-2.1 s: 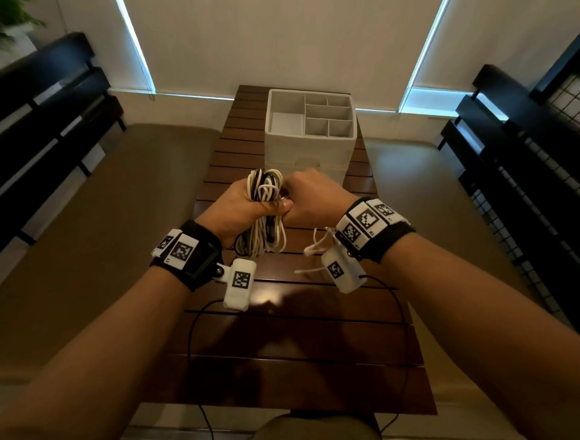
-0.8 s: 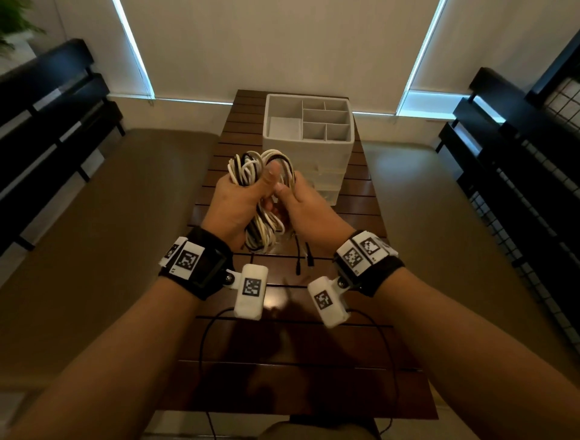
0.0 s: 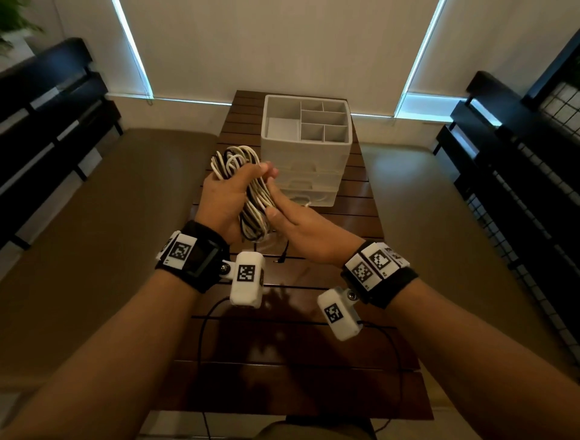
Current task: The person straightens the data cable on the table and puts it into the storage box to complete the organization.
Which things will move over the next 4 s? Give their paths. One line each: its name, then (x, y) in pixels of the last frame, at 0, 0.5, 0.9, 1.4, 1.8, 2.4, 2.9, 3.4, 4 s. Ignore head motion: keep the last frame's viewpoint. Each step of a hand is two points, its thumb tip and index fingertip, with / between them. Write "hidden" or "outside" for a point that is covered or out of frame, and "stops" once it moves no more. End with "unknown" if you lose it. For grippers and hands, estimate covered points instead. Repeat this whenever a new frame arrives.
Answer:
bundle of black and white cables: (248, 192) (260, 193) (265, 193) (283, 194) (282, 202) (255, 195) (250, 207) (238, 208) (259, 213)
left hand: (265, 171)/(267, 173) (281, 176)/(272, 181) (291, 184)/(279, 192) (301, 209)/(299, 198) (295, 209)/(295, 208) (281, 174)/(267, 185) (261, 169)/(248, 185) (270, 188)/(253, 192) (274, 183)/(281, 191)
right hand: (266, 209)/(268, 178) (247, 239)/(238, 223) (249, 248)/(247, 233) (264, 127)/(261, 172) (270, 133)/(271, 173) (253, 248)/(260, 241) (269, 258)/(263, 247) (295, 266)/(304, 260) (281, 202)/(282, 201)

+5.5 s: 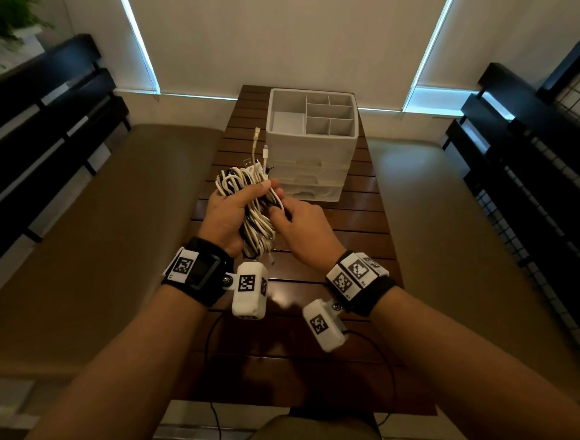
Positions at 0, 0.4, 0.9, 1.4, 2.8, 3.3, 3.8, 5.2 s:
bundle of black and white cables: (253, 209) (252, 212) (240, 204) (258, 211) (261, 223) (273, 225) (270, 221) (263, 201)
left hand: (266, 187)/(271, 183) (266, 185)/(272, 182) (258, 173)/(257, 169) (278, 195)/(267, 201) (279, 197)/(274, 199) (289, 206)/(291, 200) (290, 214)/(291, 197) (286, 182)/(277, 178)
right hand: (272, 208)/(278, 224) (277, 228)/(280, 229) (245, 214)/(263, 203) (247, 260)/(249, 259) (276, 218)/(276, 230) (261, 150)/(249, 178) (250, 141)/(248, 175) (250, 251)/(242, 235)

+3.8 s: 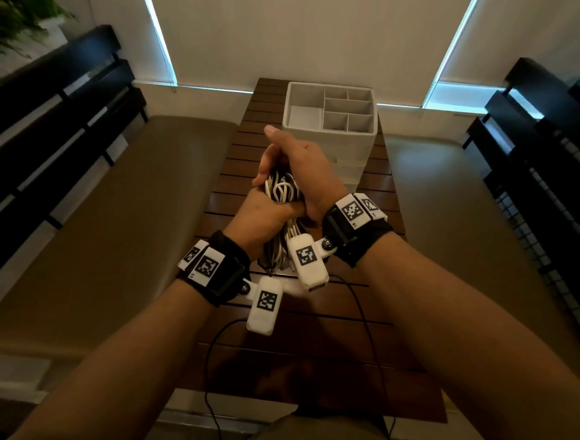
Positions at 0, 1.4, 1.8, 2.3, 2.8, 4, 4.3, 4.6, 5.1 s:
bundle of black and white cables: (285, 218) (278, 197) (284, 195) (277, 193) (271, 199) (298, 212) (301, 219) (278, 209) (279, 166)
left hand: (305, 211)/(307, 194) (302, 178)/(293, 174) (309, 182)/(298, 182) (297, 175)/(288, 176) (294, 175)/(285, 174) (311, 221)/(314, 223) (313, 229)/(313, 233) (295, 194)/(292, 182) (291, 152)/(285, 155)
right hand: (268, 135)/(265, 170) (263, 247)/(255, 231) (271, 244)/(273, 237) (263, 241)/(266, 232) (270, 229)/(262, 202) (284, 152)/(284, 187) (294, 164)/(289, 197) (348, 156)/(332, 170) (377, 133)/(363, 142)

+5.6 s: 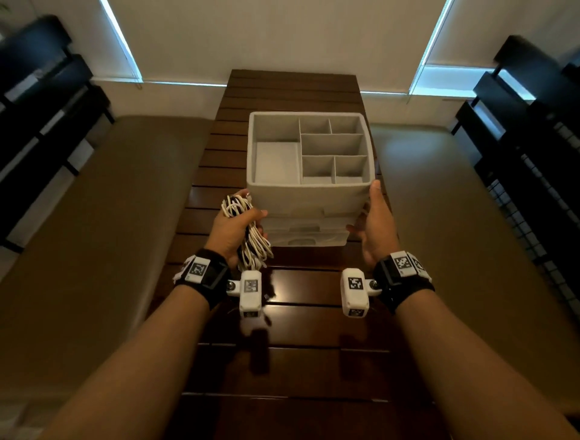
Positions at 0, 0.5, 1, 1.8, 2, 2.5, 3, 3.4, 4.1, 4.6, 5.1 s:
bundle of black and white cables: (249, 231) (220, 228) (239, 201) (239, 209) (231, 231) (271, 239) (292, 248) (292, 258) (296, 261) stops
white storage box with compartments: (309, 180) (307, 193) stops
translucent plastic drawer: (306, 225) (306, 225) (302, 238) (305, 280) (303, 321) stops
left hand: (264, 217)/(254, 196) (241, 195)/(230, 186) (257, 180)/(243, 175) (256, 186)/(242, 182) (241, 200)/(226, 202) (257, 199)/(286, 220) (276, 238)/(280, 238) (274, 245)/(274, 234) (288, 255)/(293, 236) (288, 261)/(295, 248) (297, 270)/(300, 247)
right hand: (375, 182)/(361, 182) (338, 248)/(332, 248) (304, 237)/(299, 242) (307, 282)/(298, 300) (336, 256)/(340, 267) (273, 265)/(272, 219) (314, 261)/(296, 234) (309, 256)/(311, 221) (321, 227)/(317, 217) (310, 239)/(310, 238) (303, 259)/(299, 258)

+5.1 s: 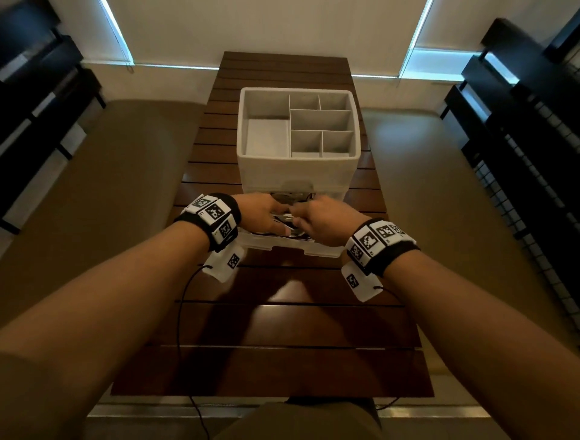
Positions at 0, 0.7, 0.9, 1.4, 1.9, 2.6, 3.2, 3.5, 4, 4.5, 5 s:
bundle of black and white cables: (290, 223) (292, 205) (294, 207) (294, 209) (294, 209) (287, 204) (290, 200) (290, 200) (291, 195) (292, 194) (287, 193)
translucent plastic drawer: (293, 236) (293, 236) (293, 236) (297, 213) (297, 216) (290, 213) (294, 211) (293, 207) (293, 204) (293, 201) (291, 199)
left hand: (290, 230)/(292, 211) (276, 249)/(290, 221) (280, 216)/(263, 196) (273, 217)/(252, 146) (266, 229)/(236, 159) (261, 227)/(269, 201) (261, 225)/(247, 161) (261, 216)/(242, 173) (289, 228)/(292, 197) (270, 211)/(275, 204) (259, 209)/(233, 175)
right hand: (295, 220)/(291, 221) (293, 225)/(301, 222) (304, 213)/(314, 201) (332, 202)/(343, 175) (342, 194)/(347, 185) (302, 222)/(301, 189) (317, 219)/(340, 176) (316, 209)/(343, 179) (296, 227)/(292, 201) (319, 212)/(315, 201) (323, 205)/(351, 176)

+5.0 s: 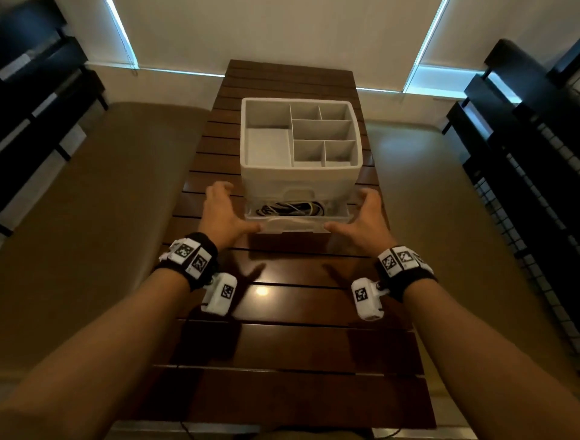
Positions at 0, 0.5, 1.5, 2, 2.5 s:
white storage box with compartments: (300, 164) (297, 170) (296, 165) (292, 149) (294, 132)
translucent plastic drawer: (295, 218) (294, 215) (290, 196) stops
left hand: (262, 226)/(236, 189) (263, 212)/(247, 190) (258, 225)/(253, 193) (254, 207)/(250, 172) (260, 185)/(257, 155)
right hand: (327, 224)/(356, 194) (326, 218)/(340, 195) (326, 228)/(338, 202) (329, 209)/(332, 181) (327, 186)/(332, 160)

